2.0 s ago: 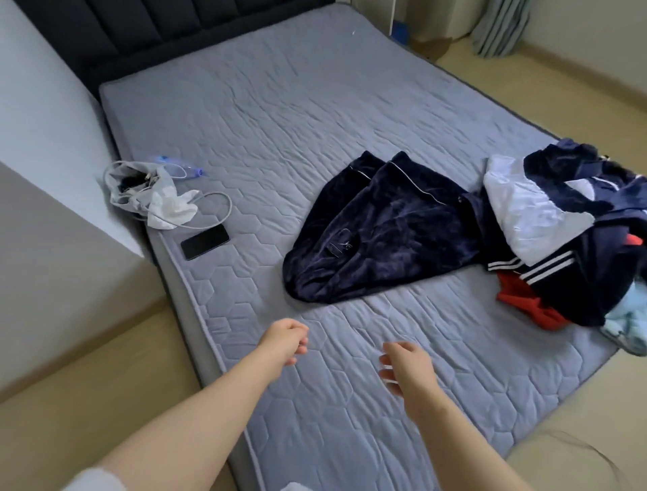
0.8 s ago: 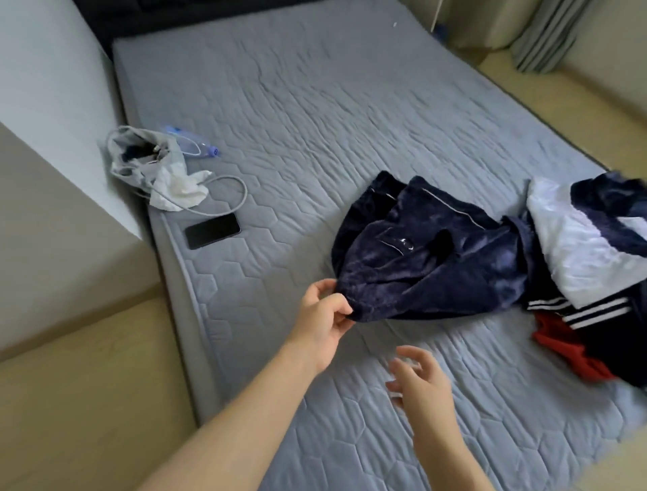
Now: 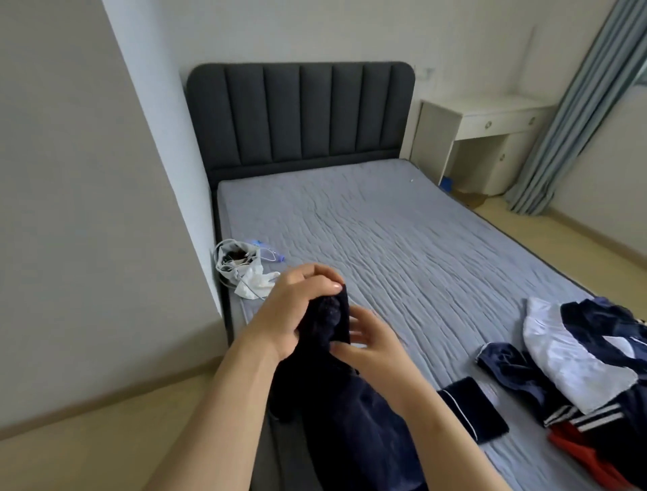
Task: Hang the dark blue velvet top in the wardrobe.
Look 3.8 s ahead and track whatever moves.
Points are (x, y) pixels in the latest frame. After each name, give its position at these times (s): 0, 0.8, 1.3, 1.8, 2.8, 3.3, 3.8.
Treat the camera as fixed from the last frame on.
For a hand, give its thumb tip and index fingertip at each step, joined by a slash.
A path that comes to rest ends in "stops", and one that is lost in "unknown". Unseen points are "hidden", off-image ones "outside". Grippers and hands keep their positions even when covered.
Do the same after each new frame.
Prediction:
dark blue velvet top: (349, 405) (394, 418) (404, 400) (382, 317) (253, 453) outside hidden
left hand: (341, 292)/(343, 286) (412, 340)/(411, 353) (372, 327)/(370, 323) (297, 221)/(301, 218) (118, 367)/(113, 352) unknown
right hand: (328, 348)/(325, 317) (428, 356)/(427, 310) (483, 312)/(476, 265) (552, 211)/(564, 146) (367, 388)/(363, 366) outside unknown

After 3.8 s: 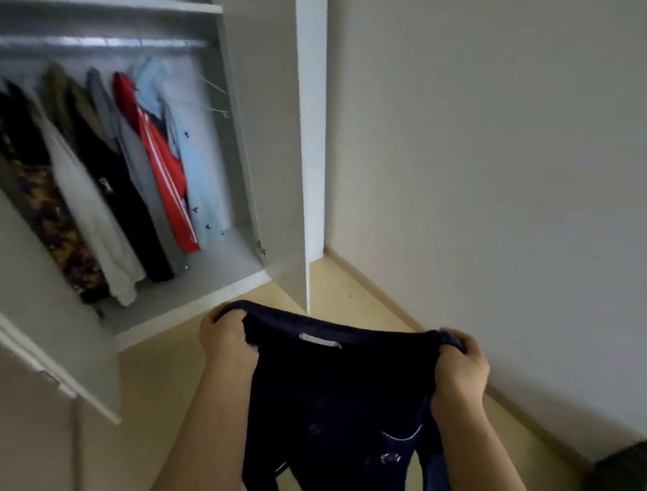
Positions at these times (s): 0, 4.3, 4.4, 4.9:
dark blue velvet top: (342, 400) (192, 179) (193, 184) (179, 193)
white wire hanger: (214, 99) (216, 117) (215, 120) (200, 129)
left hand: (243, 315)/(238, 306) (143, 143)/(140, 140) (146, 153)/(145, 148) (133, 156)/(132, 152)
right hand: (447, 354)/(439, 330) (242, 139)/(240, 144) (241, 146)/(242, 147) (222, 150)/(228, 151)

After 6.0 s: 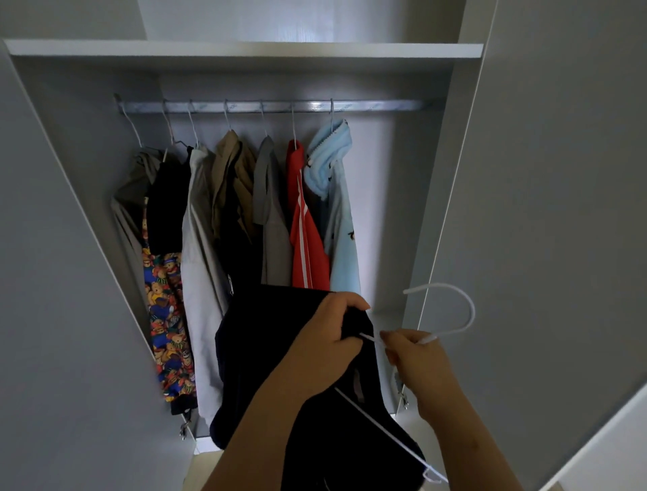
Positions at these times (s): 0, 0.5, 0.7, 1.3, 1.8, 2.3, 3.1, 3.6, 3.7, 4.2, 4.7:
dark blue velvet top: (318, 405) (344, 417) (331, 408) (269, 388) (245, 387) (259, 403) (300, 405) (308, 395) (319, 396) (340, 406) (349, 411)
white wire hanger: (379, 364) (414, 328) (392, 306) (353, 281) (341, 271) (282, 279) (329, 309) (337, 291) (342, 295) (364, 309) (364, 305)
left hand: (358, 337)/(374, 310) (356, 309)/(358, 295) (332, 296)/(336, 278) (287, 279)/(291, 260) (262, 270)/(271, 246) (214, 283)/(228, 258) (275, 301)/(280, 282) (282, 288)/(294, 269) (286, 291)/(295, 272) (271, 318)/(281, 296) (300, 295)/(300, 298)
right hand: (381, 332)/(395, 364) (416, 290)/(418, 289) (401, 303)/(402, 301) (374, 354)/(361, 348) (330, 350)/(345, 344) (394, 376)/(389, 367) (430, 304)/(428, 303) (432, 275)/(429, 284) (429, 271)/(421, 298) (448, 284)/(464, 321) (438, 279)/(445, 312)

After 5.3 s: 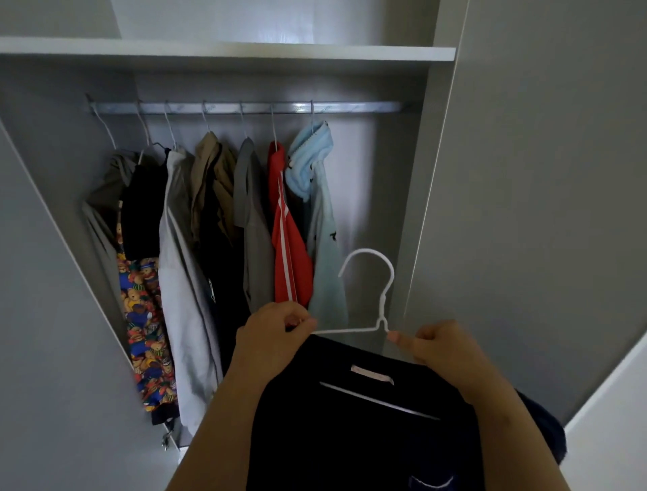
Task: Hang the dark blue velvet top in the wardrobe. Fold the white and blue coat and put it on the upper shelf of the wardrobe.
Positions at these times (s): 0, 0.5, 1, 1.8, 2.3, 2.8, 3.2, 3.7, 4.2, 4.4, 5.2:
dark blue velvet top: (364, 430) (412, 407) (390, 308) (370, 208) (371, 214) (358, 220) (359, 242) (359, 242) (359, 242) (359, 242) hidden
white wire hanger: (380, 346) (422, 333) (395, 252) (374, 137) (366, 152) (363, 149) (362, 153) (362, 153) hidden hidden hidden
left hand: (316, 318)/(318, 319) (336, 302)/(344, 305) (332, 221)/(337, 220) (334, 174)/(324, 156) (337, 179)/(335, 159) (336, 183)/(329, 161) (335, 211)/(336, 197) (354, 336)/(362, 331) (378, 463)/(388, 470) outside unknown
right hand: (384, 332)/(425, 353) (438, 352)/(440, 356) (398, 258)/(401, 258) (373, 143)/(370, 141) (365, 160)/(360, 158) (357, 156)/(358, 149) (355, 202)/(355, 195) (378, 354)/(381, 346) outside outside unknown

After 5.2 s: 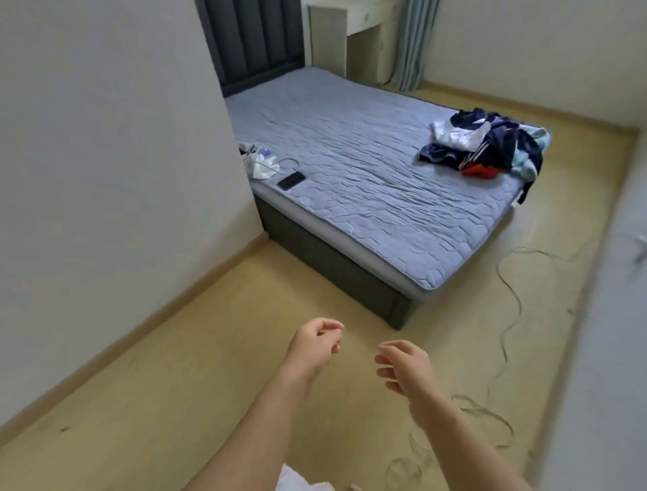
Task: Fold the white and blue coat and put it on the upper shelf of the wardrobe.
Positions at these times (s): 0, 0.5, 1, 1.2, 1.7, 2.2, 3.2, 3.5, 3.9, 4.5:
white and blue coat: (470, 132) (470, 132) (470, 132) (470, 132) (470, 132) (470, 132) (472, 130) (480, 116) (496, 101) (495, 102)
left hand: (336, 332)/(345, 329) (459, 228)/(464, 227) (525, 174)/(533, 169) (557, 155)/(564, 150) (549, 128)/(556, 124) (521, 102)/(526, 98) (488, 125)/(481, 131) (476, 109)/(478, 112) (483, 92)/(488, 91) (490, 70)/(495, 61)
right hand: (380, 349)/(374, 350) (487, 251)/(484, 249) (554, 190)/(554, 187) (581, 171)/(583, 167) (585, 138)/(586, 134) (553, 107)/(553, 105) (522, 115)/(520, 115) (518, 108)/(519, 107) (511, 92)/(509, 91) (511, 93)/(515, 92)

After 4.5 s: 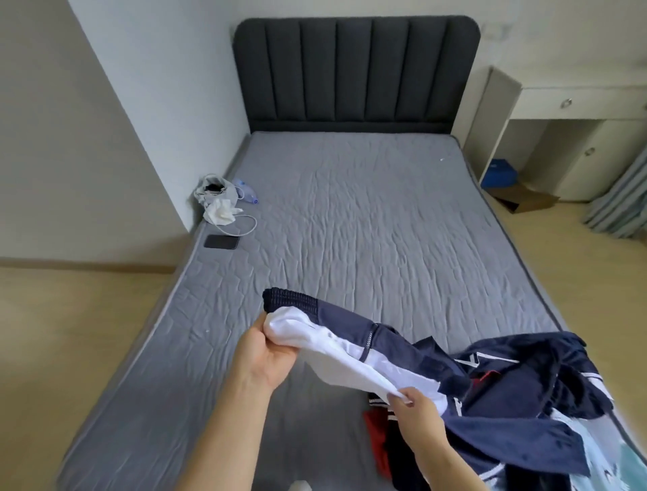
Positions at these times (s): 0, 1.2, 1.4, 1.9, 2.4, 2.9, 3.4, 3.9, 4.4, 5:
white and blue coat: (404, 375) (391, 359) (376, 357) (407, 353) (370, 317) (376, 336) (364, 333) (347, 330) (369, 337) (358, 317)
left hand: (278, 313)/(295, 307) (367, 278)/(376, 270) (348, 270)/(357, 264) (378, 291)/(376, 280) (339, 256)/(355, 268) (336, 278)/(343, 280) (349, 270)/(359, 269) (299, 239)/(305, 240) (363, 307)/(367, 259) (339, 236)/(355, 216)
right hand: (392, 394)/(389, 401) (372, 350)/(374, 314) (399, 346)/(404, 344) (422, 262)/(416, 279) (378, 288)/(375, 274) (409, 224)/(402, 245) (391, 257)/(389, 249) (382, 314)/(375, 307) (396, 254)/(384, 252) (374, 322)/(378, 316)

